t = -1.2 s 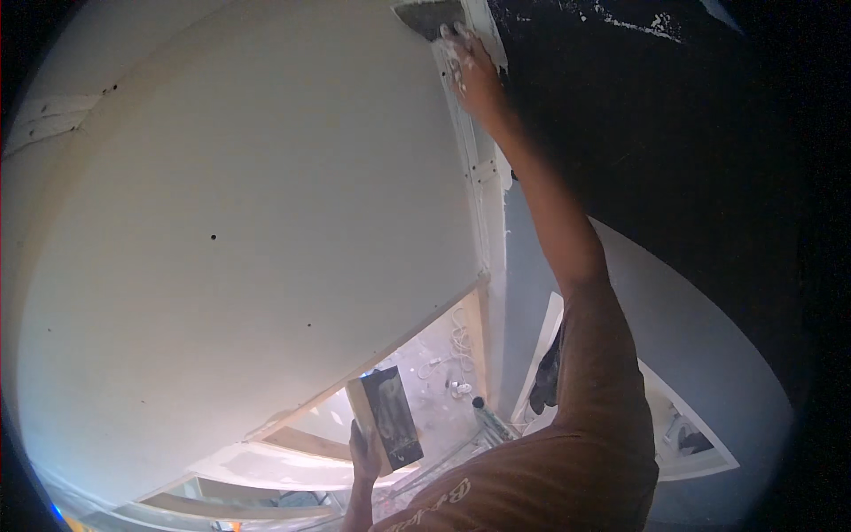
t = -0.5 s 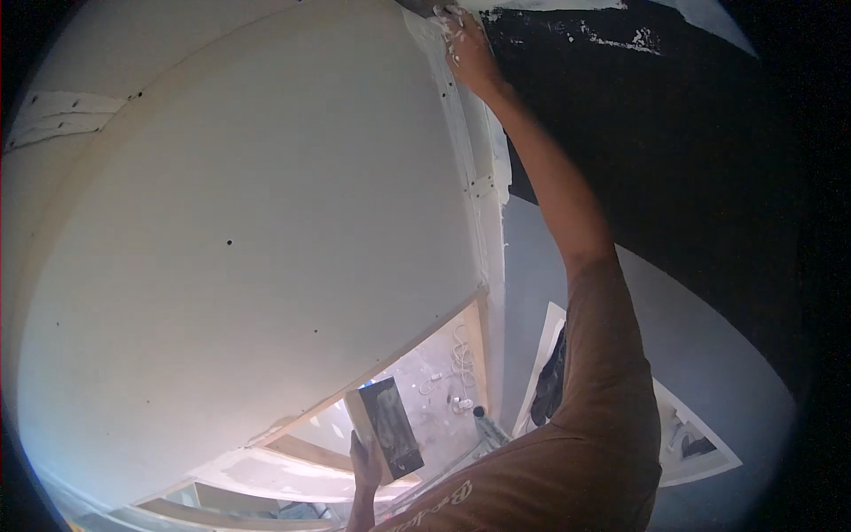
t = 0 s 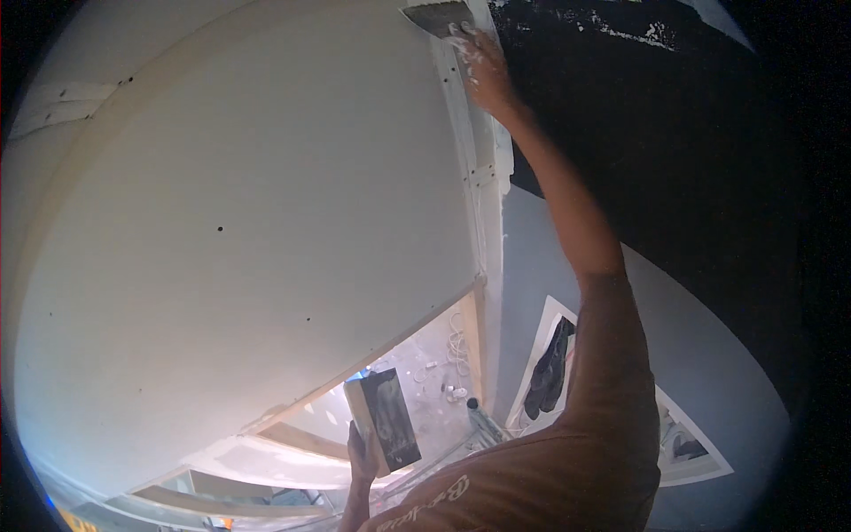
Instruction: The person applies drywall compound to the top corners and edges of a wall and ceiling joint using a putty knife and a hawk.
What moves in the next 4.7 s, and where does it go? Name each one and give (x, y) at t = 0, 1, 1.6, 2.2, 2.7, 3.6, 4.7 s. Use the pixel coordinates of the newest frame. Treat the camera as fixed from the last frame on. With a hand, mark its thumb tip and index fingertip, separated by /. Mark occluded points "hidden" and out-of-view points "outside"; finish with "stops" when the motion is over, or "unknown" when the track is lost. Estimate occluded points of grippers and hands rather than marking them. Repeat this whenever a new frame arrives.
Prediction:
putty knife: (443, 20) (463, 91) (405, 389) outside outside (491, 131) (359, 480)
rectangular metal plastering hawk: (386, 422) (388, 421) (359, 443) (350, 450) (357, 448) (364, 445) outside
left hand: (369, 429)/(366, 418) (372, 425)/(372, 416) (344, 441)/(364, 438) (332, 458)/(348, 443) (339, 454)/(355, 441) (346, 450)/(365, 439) outside
right hand: (470, 60)/(454, 27) (489, 135)/(477, 96) (452, 399)/(414, 389) (478, 31)/outside (484, 32)/outside (511, 167)/(500, 137) (387, 467)/(364, 473)

